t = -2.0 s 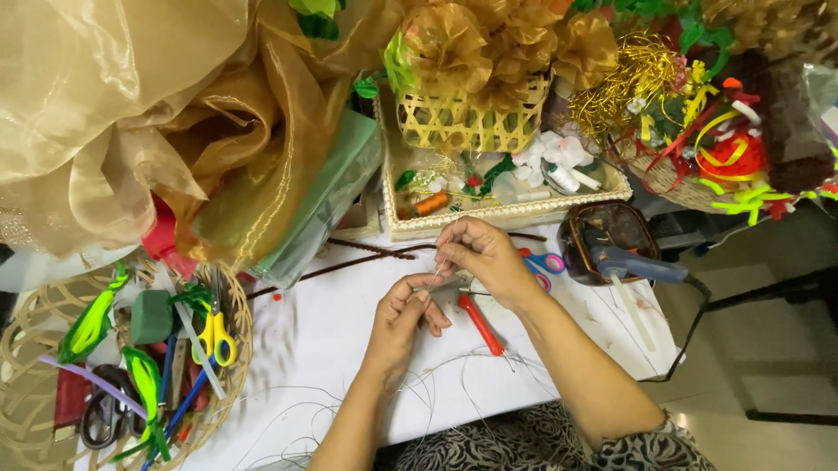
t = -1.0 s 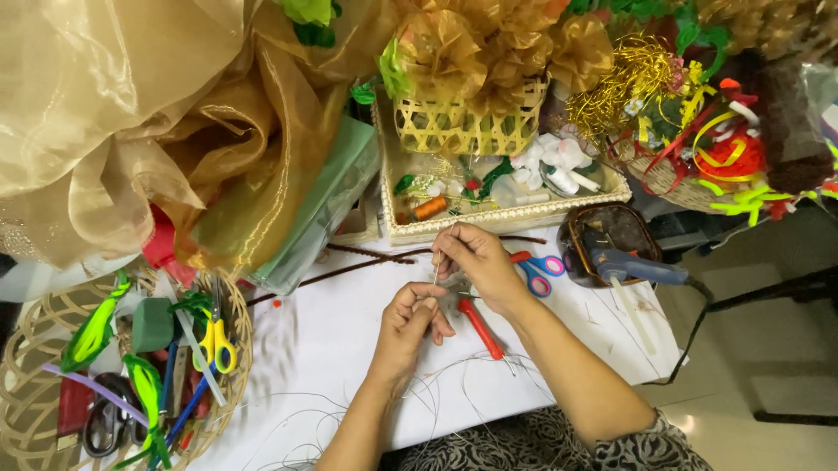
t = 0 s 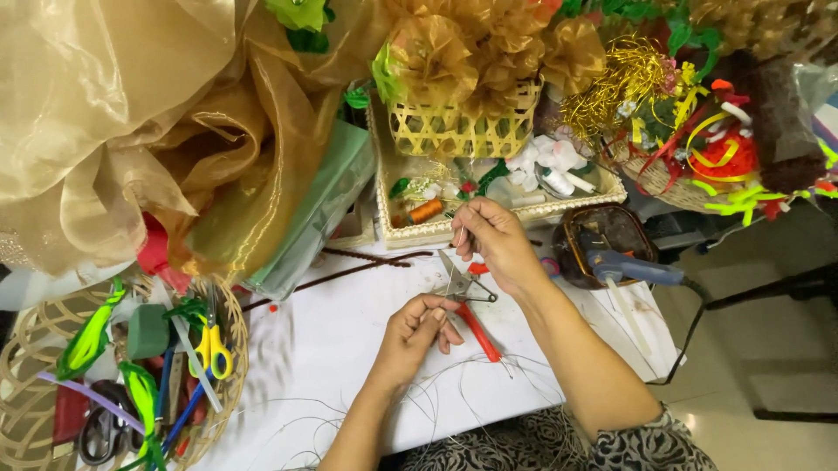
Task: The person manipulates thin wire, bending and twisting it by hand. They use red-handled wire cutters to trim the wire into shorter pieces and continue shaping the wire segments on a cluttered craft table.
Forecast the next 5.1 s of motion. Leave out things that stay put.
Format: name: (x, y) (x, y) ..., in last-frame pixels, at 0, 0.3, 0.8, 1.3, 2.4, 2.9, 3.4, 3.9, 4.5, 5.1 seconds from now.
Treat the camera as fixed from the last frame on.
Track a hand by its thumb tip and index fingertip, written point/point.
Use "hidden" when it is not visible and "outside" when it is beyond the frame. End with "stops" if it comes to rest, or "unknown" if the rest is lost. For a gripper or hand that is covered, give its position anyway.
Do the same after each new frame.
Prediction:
tangled thin silver wire: (448, 281) (453, 277) (489, 327) (416, 331) (430, 356) (399, 349) (399, 344) (409, 351) (425, 346) (424, 343)
left hand: (441, 309)/(457, 307) (444, 310)/(460, 307) (423, 336)/(414, 318) (396, 310)/(404, 292) (389, 359)/(385, 331) (378, 374)/(396, 364) (390, 384)/(408, 364) (403, 385)/(419, 362) (423, 362)/(426, 376) (422, 370)/(427, 389)
right hand: (461, 212)/(456, 227) (456, 202)/(453, 217) (485, 234)/(478, 247) (420, 341)/(411, 326) (438, 249)/(437, 255) (449, 246)/(430, 244) (464, 237)/(449, 236) (461, 224)/(441, 222) (466, 232)/(454, 240) (467, 221)/(466, 251)

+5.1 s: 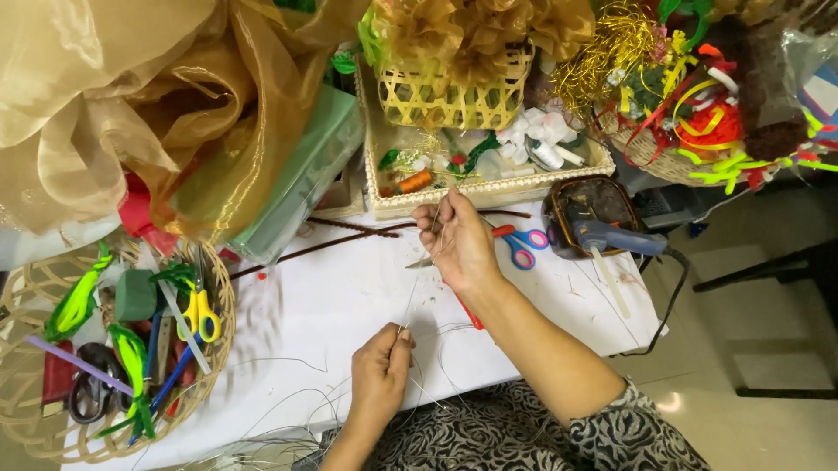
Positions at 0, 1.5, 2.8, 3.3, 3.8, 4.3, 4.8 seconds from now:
tangled thin silver wire: (409, 309) (391, 317) (392, 309) (385, 308) (391, 310) (393, 311) (383, 310)
left hand: (406, 335)/(411, 354) (376, 349)/(394, 347) (389, 327)/(401, 325) (384, 332)/(396, 327) (388, 335)/(401, 329) (389, 335)/(402, 329) (383, 337)/(394, 328)
right hand: (452, 189)/(451, 218) (441, 163)/(429, 150) (425, 174)/(412, 166) (438, 159)/(418, 160) (440, 170)/(432, 157) (427, 174)/(424, 147) (473, 141)/(487, 125)

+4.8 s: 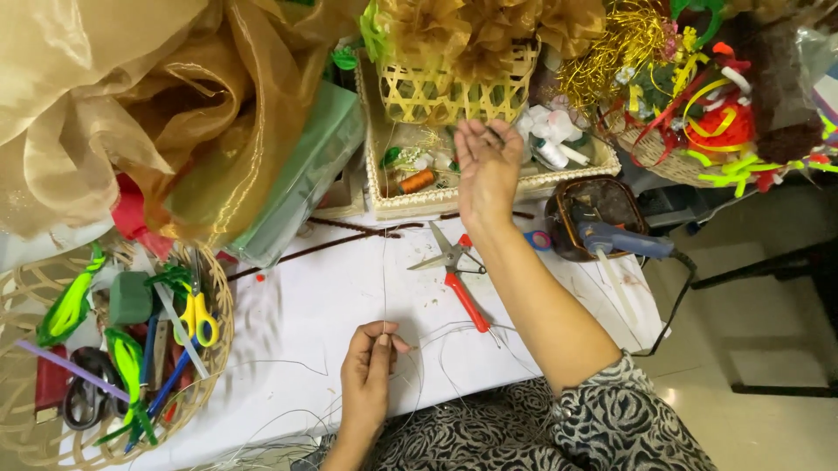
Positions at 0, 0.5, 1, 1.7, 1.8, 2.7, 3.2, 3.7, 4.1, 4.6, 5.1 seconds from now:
red-handled wire cutters: (454, 260) (454, 260) (454, 260) (454, 260) (454, 260) (443, 306) (433, 317) (433, 309) stops
left hand: (385, 338)/(396, 329) (383, 337)/(394, 327) (384, 335)/(395, 327) (387, 333)/(399, 326) (388, 334)/(401, 326) (380, 331)/(392, 325) (394, 326)/(408, 320) (396, 315)/(410, 307) stops
right hand: (478, 138)/(492, 122) (512, 127)/(521, 129) (478, 145)/(498, 127) (437, 310)/(463, 241) (440, 322)/(465, 236) (452, 332)/(449, 295) (425, 349)/(437, 317) (435, 340)/(444, 320) (437, 331)/(446, 314) stops

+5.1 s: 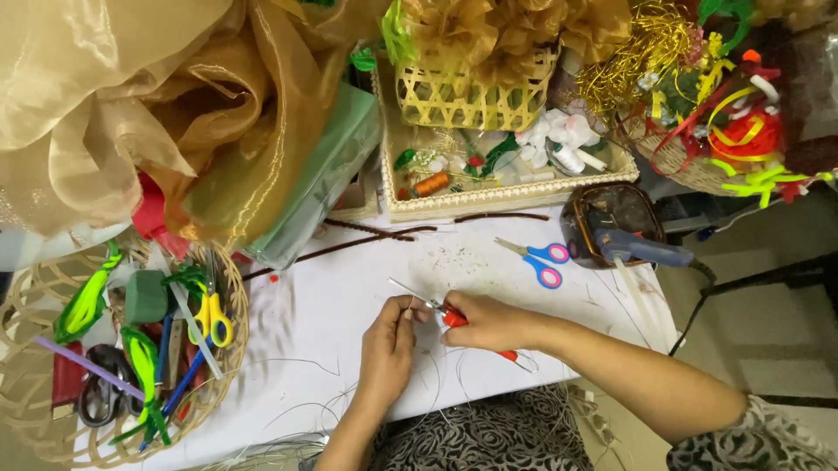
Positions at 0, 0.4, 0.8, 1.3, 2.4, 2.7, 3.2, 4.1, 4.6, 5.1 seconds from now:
red-handled wire cutters: (444, 311) (461, 298) (450, 266) (453, 275) stops
tangled thin silver wire: (410, 309) (384, 320) (375, 326) (395, 316) (388, 367) (379, 367) (389, 347) (401, 348) (383, 332) (381, 330)
left hand: (407, 314)/(421, 309) (381, 328)/(395, 315) (373, 325)/(381, 317) (389, 274)/(400, 272) (309, 463)/(283, 433) (275, 443)/(292, 439) (374, 361)/(349, 387) (400, 374)/(413, 333) (380, 339)/(394, 323) (379, 334)/(391, 318)
right hand: (445, 340)/(458, 327) (460, 333)/(461, 287) (443, 303)/(446, 235) (414, 341)/(399, 309) (421, 228)/(416, 237) (436, 225)/(434, 236) (460, 207)/(458, 215) (444, 195)/(442, 205) (465, 222)/(459, 226) (472, 324)/(467, 235)

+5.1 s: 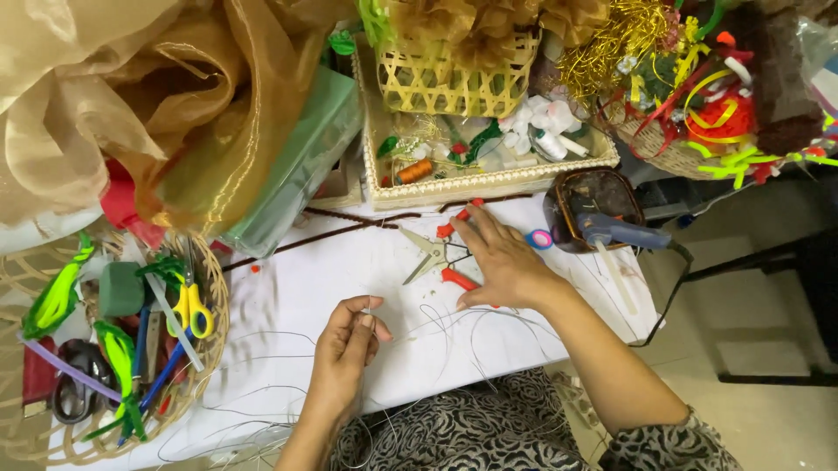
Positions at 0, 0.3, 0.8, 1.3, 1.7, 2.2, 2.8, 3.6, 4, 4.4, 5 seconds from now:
red-handled wire cutters: (441, 253) (443, 255) (446, 263) (431, 277) (410, 275) (421, 278) (426, 260) (414, 284) (409, 257) (421, 260) (421, 260)
tangled thin silver wire: (369, 315) (369, 315) (364, 316) (373, 316) (382, 316) (386, 315) (383, 313) (347, 325) (350, 298) (387, 295) (338, 343)
left hand: (367, 319)/(379, 303) (369, 322)/(381, 306) (364, 324)/(375, 307) (372, 322)/(385, 304) (382, 321)/(393, 305) (386, 321)/(396, 307) (384, 322)/(393, 308) (344, 331)/(356, 321) (350, 294)/(360, 297) (385, 292)/(394, 297) (323, 408)/(301, 392)
right hand: (460, 308)/(455, 220) (465, 300)/(455, 214) (469, 291)/(465, 251) (438, 303)/(440, 280) (414, 298)/(425, 294) (426, 303)/(430, 301) (428, 295)/(428, 290) (416, 313)/(422, 255) (396, 294)/(411, 224) (392, 332)/(380, 304) (389, 266)/(384, 286)

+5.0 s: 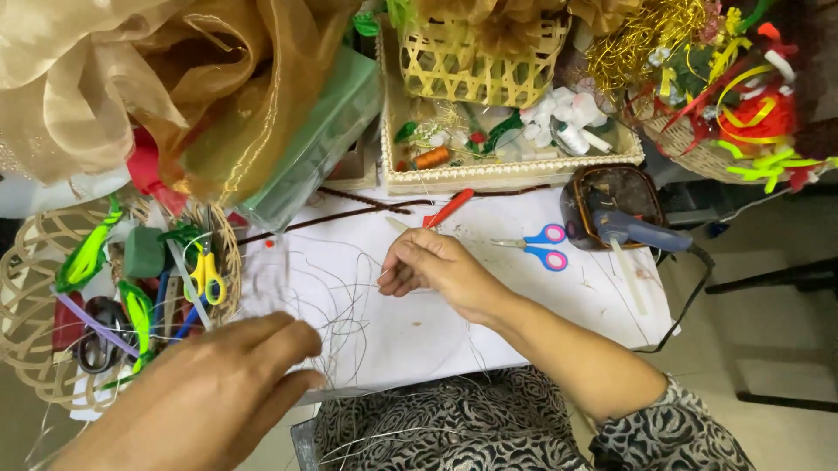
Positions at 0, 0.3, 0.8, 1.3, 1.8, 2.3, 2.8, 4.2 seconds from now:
tangled thin silver wire: (340, 318) (331, 310) (333, 297) (335, 307) (331, 314) stops
left hand: (320, 378)/(301, 361) (273, 346)/(249, 334) (335, 354)/(314, 313) (334, 340)/(328, 316) (309, 338)/(315, 334) (314, 328)/(321, 322) (298, 323)/(314, 329) (295, 318)/(301, 327)
right hand: (396, 248)/(390, 268) (416, 231)/(407, 252) (441, 219)/(429, 235) (407, 266)/(395, 281) (387, 281)/(385, 282) (387, 290)/(390, 286) (378, 299)/(376, 295) (376, 302)/(371, 300)

